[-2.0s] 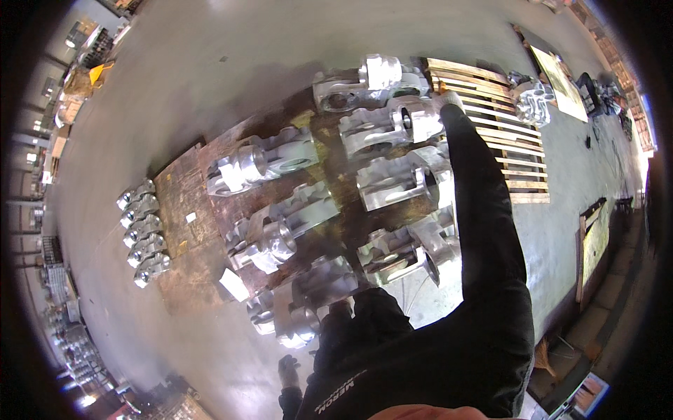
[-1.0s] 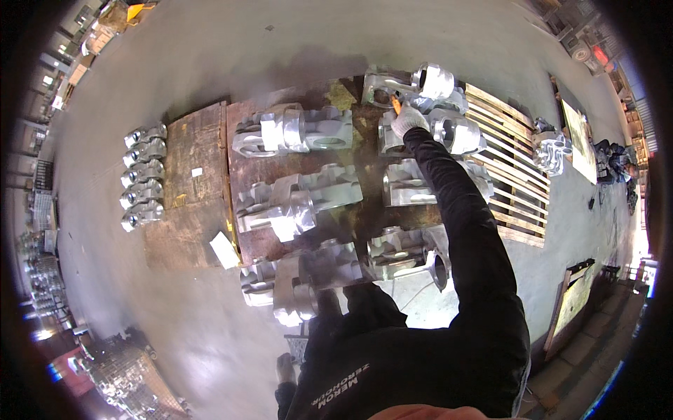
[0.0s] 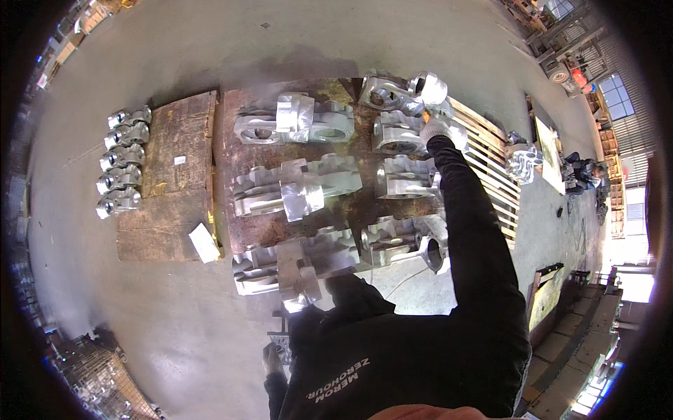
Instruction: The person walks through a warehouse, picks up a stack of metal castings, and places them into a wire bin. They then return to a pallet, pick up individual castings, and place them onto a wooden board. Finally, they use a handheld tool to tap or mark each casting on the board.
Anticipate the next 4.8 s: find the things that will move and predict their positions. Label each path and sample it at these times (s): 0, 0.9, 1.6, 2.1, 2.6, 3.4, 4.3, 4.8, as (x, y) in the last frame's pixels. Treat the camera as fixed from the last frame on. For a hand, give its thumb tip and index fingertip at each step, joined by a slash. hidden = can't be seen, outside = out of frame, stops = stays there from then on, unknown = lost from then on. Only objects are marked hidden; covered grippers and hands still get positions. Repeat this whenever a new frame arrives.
orange air blow gun with hose: (426, 117) (386, 249) (464, 291) (364, 274) (291, 319) (276, 266) (243, 272) (262, 249)
left hand: (271, 343)/(272, 342) (217, 334)/(219, 333) (216, 334)/(217, 331) (191, 328)/(193, 325) (177, 343)/(178, 343) (173, 348)/(176, 347) (148, 307)/(150, 306) (131, 276)/(135, 276)
right hand: (422, 119)/(432, 115) (395, 246)/(402, 239) (454, 289)/(468, 280) (360, 276)/(370, 274) (275, 322)/(294, 315) (262, 269)/(280, 266) (241, 277)/(255, 273) (254, 256)/(268, 260)

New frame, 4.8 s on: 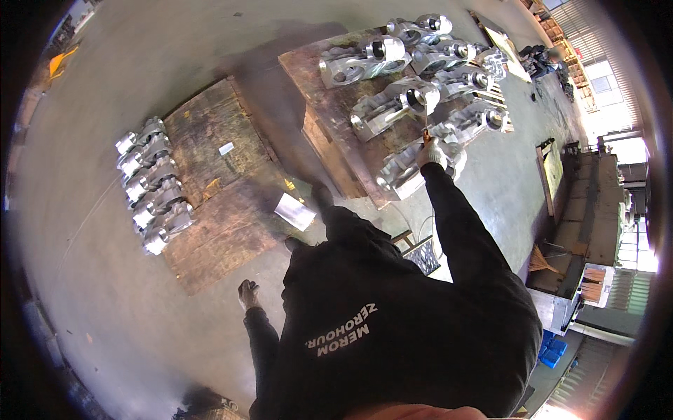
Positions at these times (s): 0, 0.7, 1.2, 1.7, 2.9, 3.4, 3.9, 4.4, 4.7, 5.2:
orange air blow gun with hose: (426, 136) (411, 136) (385, 94) (362, 98) (396, 82) (420, 67) (427, 70) (424, 62) (410, 60) (426, 61)
left hand: (246, 282)/(247, 280) (258, 281)/(258, 280) (255, 275)/(256, 275) (261, 284)/(261, 284) (242, 274)/(241, 274) (255, 269)/(254, 272) (248, 257)/(245, 258) (249, 250)/(248, 251) (245, 249)/(243, 248) (255, 257)/(255, 257)
right hand: (423, 144)/(432, 143) (406, 142)/(414, 134) (378, 98)/(389, 96) (363, 100)/(371, 94) (389, 82)/(396, 90) (410, 68)/(415, 76) (420, 71)/(422, 76) (415, 62)/(417, 69) (405, 60)/(407, 67) (416, 61)/(419, 66)

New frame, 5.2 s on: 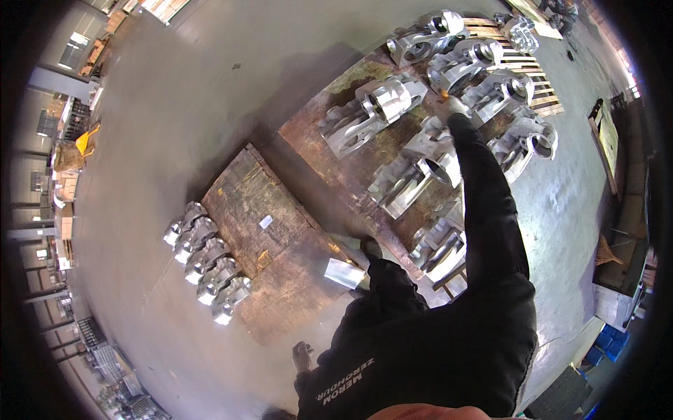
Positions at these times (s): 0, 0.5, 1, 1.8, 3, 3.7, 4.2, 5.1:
orange air blow gun with hose: (444, 96) (409, 160) (394, 134) (392, 181) (434, 202) (464, 243) (470, 266) (503, 200)
left hand: (301, 344)/(302, 342) (303, 329)/(304, 326) (327, 362)/(328, 361) (315, 362)/(317, 359) (327, 359)/(329, 356) (365, 358)/(366, 356) (367, 358)/(367, 355) (391, 359)/(388, 357)
right hand: (430, 102)/(436, 103) (409, 174)/(415, 160) (392, 146)/(404, 140) (382, 197)/(395, 184) (432, 213)/(441, 201) (460, 255)/(462, 244) (472, 273)/(472, 262) (506, 203)/(510, 189)

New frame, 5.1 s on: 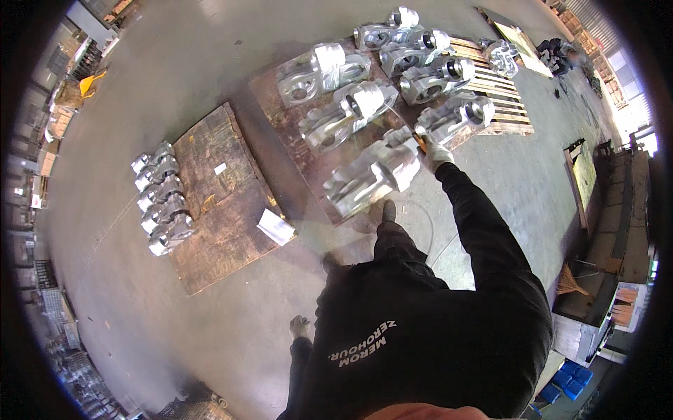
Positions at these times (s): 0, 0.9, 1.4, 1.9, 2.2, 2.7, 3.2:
orange air blow gun with hose: (421, 142) (399, 43) (413, 35) (432, 35) (415, 63) (401, 96) (419, 94)
left hand: (299, 316)/(297, 314) (350, 209)/(342, 207) (370, 87)/(361, 78) (370, 88)/(363, 80) (369, 91)/(361, 82) (348, 127)/(339, 116) (310, 300)/(305, 303)
right hand: (423, 144)/(428, 134) (397, 45)/(403, 47) (411, 39)/(415, 38) (423, 36)/(432, 37) (410, 63)/(415, 55) (403, 94)/(406, 90) (413, 103)/(418, 100)

